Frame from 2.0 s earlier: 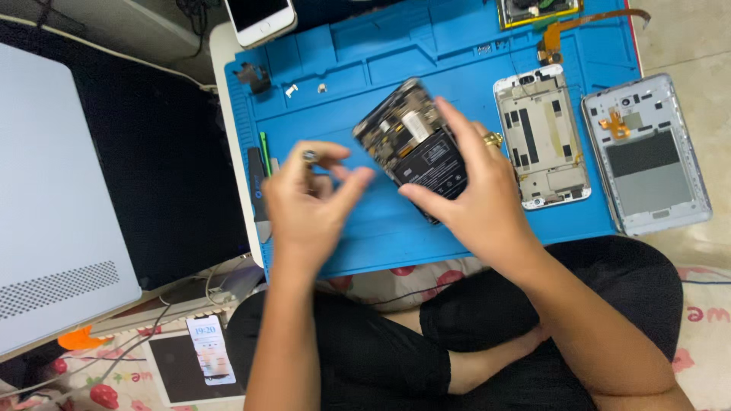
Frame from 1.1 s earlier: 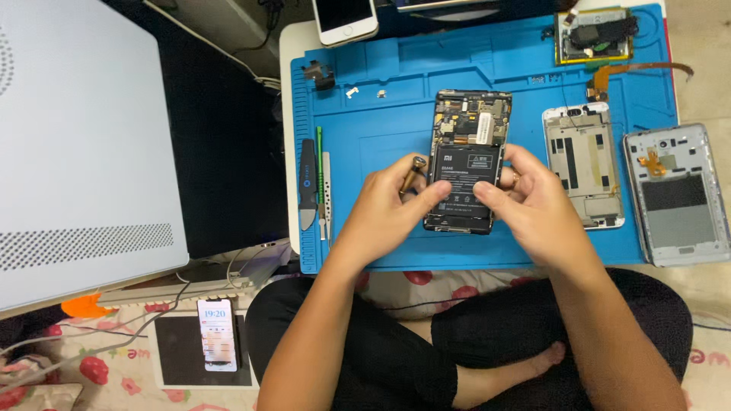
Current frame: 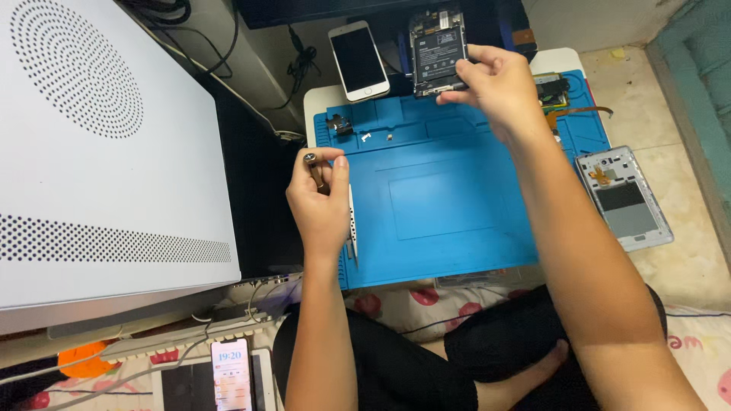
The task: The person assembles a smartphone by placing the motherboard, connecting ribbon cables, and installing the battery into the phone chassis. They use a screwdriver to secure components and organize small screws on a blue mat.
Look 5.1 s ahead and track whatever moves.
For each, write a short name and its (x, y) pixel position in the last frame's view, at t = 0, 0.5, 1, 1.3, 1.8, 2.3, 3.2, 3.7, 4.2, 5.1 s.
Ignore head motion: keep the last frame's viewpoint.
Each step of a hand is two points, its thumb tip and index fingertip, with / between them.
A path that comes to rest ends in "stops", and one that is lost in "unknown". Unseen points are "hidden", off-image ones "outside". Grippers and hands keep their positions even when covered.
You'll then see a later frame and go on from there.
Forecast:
opened phone with black battery: (439, 51) (432, 46) (365, 61) (358, 60) (369, 97) stops
gold screwdriver: (316, 172) (326, 173) (323, 173) (320, 173) (322, 173) (323, 172) (341, 172) (348, 173) (347, 173) (353, 176)
white phone chassis: (550, 179) (550, 179) (550, 179) (550, 179) (550, 179) (550, 179) (550, 179) (525, 196) (456, 212) (449, 197)
left hand: (340, 158)/(343, 161) (349, 160)/(351, 163) (346, 160)/(348, 163) (345, 160)/(347, 163) (347, 160)/(347, 164) (346, 160)/(347, 162) (365, 164)/(366, 167) (372, 166)/(372, 168) (370, 166)/(371, 168) (374, 170)/(375, 171)
right hand: (459, 61)/(469, 46) (447, 61)/(461, 39) (388, 74)/(392, 52) (381, 75)/(378, 60) (386, 75)/(395, 68) (531, 154)/(551, 142) (522, 193)/(560, 169) (517, 215)/(552, 178) (492, 218)/(438, 193) (529, 133)/(506, 116)

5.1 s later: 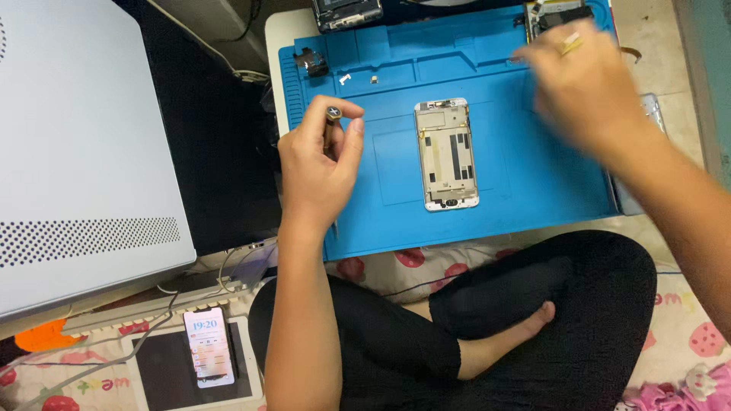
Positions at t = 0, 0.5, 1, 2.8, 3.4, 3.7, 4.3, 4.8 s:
gold screwdriver: (331, 128) (345, 128) (345, 127) (346, 125) (350, 123) (353, 125) (417, 144) (399, 162)
black speaker module: (564, 17) (564, 20) (586, 34) (511, 131) stops
small green circuit board: hidden hidden (552, 22) hidden (492, 91) (489, 103) (446, 156) (407, 160)
left hand: (358, 120)/(358, 121) (367, 124)/(370, 123) (367, 124)/(370, 122) (368, 125)/(369, 123) (369, 126)/(372, 124) (372, 129)/(375, 125) (439, 151)/(437, 148) (397, 173)/(395, 170)
right hand: (544, 71)/(518, 49) (565, 35)/(557, 7) (571, 52)/(572, 19) unknown

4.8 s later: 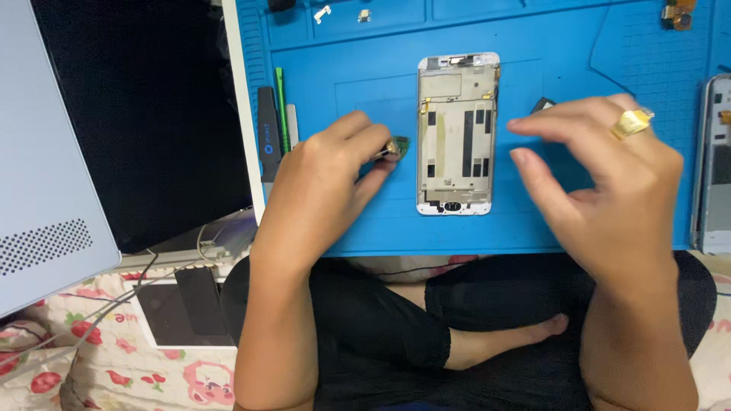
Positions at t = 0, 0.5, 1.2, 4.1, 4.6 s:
gold screwdriver: (387, 150) (379, 137) (383, 129) (359, 130) (340, 130)
small green circuit board: (399, 147) (385, 137) stops
phone motherboard: hidden hidden hidden outside (423, 114)
left hand: (383, 163)/(379, 161) (391, 166)/(393, 128) (394, 165)/(386, 141) (382, 143)/(383, 112) (402, 136)/(390, 117)
right hand: (515, 140)/(514, 132) (494, 153)/(490, 137) (484, 167)/(479, 147) outside (432, 124)/(419, 73)

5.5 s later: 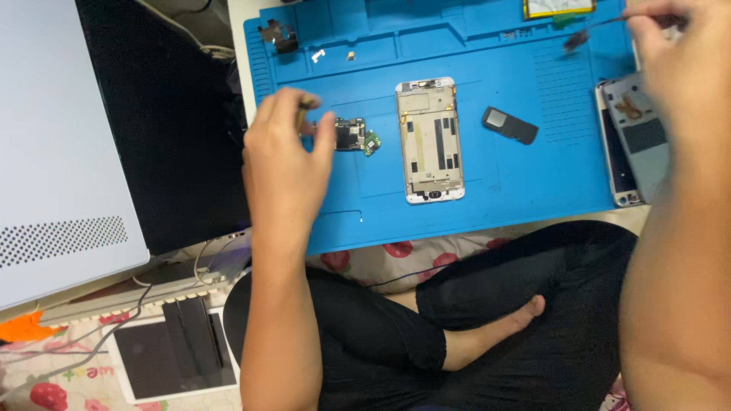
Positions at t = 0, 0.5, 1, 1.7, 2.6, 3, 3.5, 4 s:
gold screwdriver: (304, 112) (391, 146) (398, 148) (418, 156) (404, 155) (405, 154) (412, 159) (411, 160)
orange ribbon cable: (594, 29) (426, 162) (442, 167) (455, 172) (439, 174) (442, 172) (445, 175) (429, 177)
left hand: (326, 117)/(317, 111) (424, 166)/(393, 174) (422, 169)/(411, 172) (435, 175)/(421, 178) (417, 179)/(405, 178) (424, 179)/(408, 174) (421, 183)/(409, 179) (424, 192)/(409, 181)
right hand: (633, 13)/(626, 12) (432, 137)/(430, 137) (453, 166)/(443, 163) (449, 182)/(448, 168) (437, 178)/(434, 170) (438, 175)/(436, 167) (431, 183)/(437, 173) (434, 191)/(440, 175)

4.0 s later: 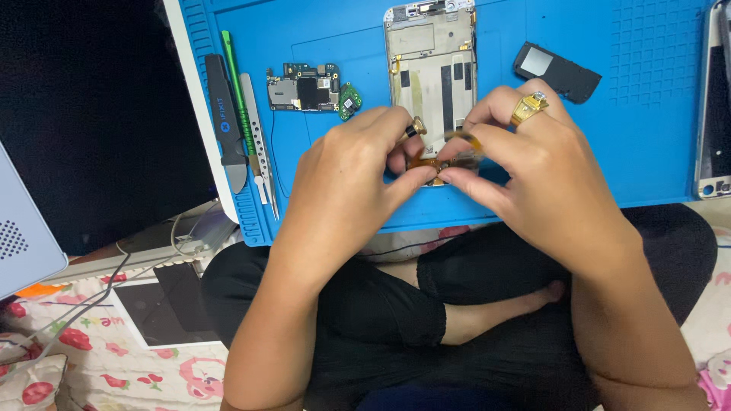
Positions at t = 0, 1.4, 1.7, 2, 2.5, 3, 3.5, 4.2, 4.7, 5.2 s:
gold screwdriver: (411, 130) (333, 91) (338, 106) (443, 146) (452, 152) (456, 157) (461, 167) (422, 158) (389, 108) (283, 40)
small green circuit board: (348, 102) (349, 99) (376, 118) (470, 164) (472, 170) (474, 169) (471, 166) (452, 169) (456, 166) hidden
orange ribbon cable: (432, 162) (416, 155) stops
left hand: (427, 174)/(405, 162) (340, 104)/(342, 79) (373, 121)/(365, 122) (471, 171)/(459, 152) (468, 162)/(458, 158) (459, 160)/(461, 153) (465, 178)/(448, 165) (433, 176)/(419, 162) (401, 115)/(422, 129) (303, 28)/(288, 29)
right hand: (442, 170)/(451, 150) (493, 125)/(492, 130) (512, 118)/(511, 118) (502, 137)/(499, 123) (500, 139)/(490, 122) (498, 144)/(493, 124) (484, 158)/(495, 151) (465, 161)/(479, 161) (461, 171)/(479, 168) (460, 171)/(475, 165)

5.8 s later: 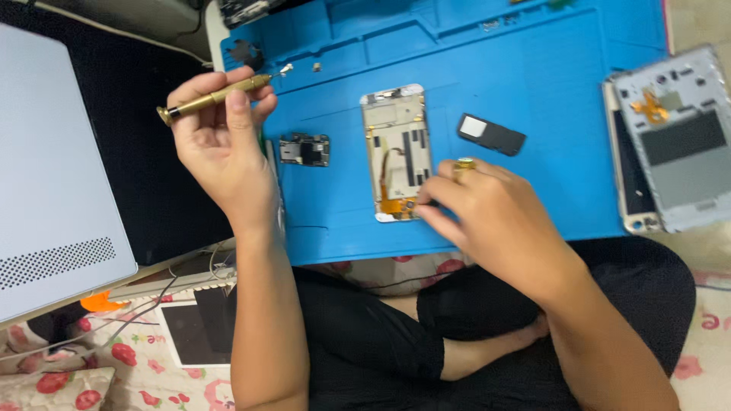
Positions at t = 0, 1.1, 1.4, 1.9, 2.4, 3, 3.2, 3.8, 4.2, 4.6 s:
gold screwdriver: (217, 98) (429, 4) outside outside outside (312, 77) (294, 96) (253, 103) (291, 110) (289, 113)
left hand: (234, 90)/(221, 84) (453, 15)/(452, 5) outside outside outside (334, 85)/(333, 79) (314, 104)/(313, 100) (266, 104)/(265, 100) (312, 111)/(306, 102) (310, 115)/(296, 104)
right hand: (423, 207)/(433, 204) (686, 92)/(680, 98) (691, 87)/(699, 84) (674, 89)/(685, 87) (665, 91)/(676, 92) (642, 92)/(654, 92) (620, 98)/(630, 96) (567, 129)/(569, 127) (522, 153)/(527, 157) (489, 152)/(483, 150)

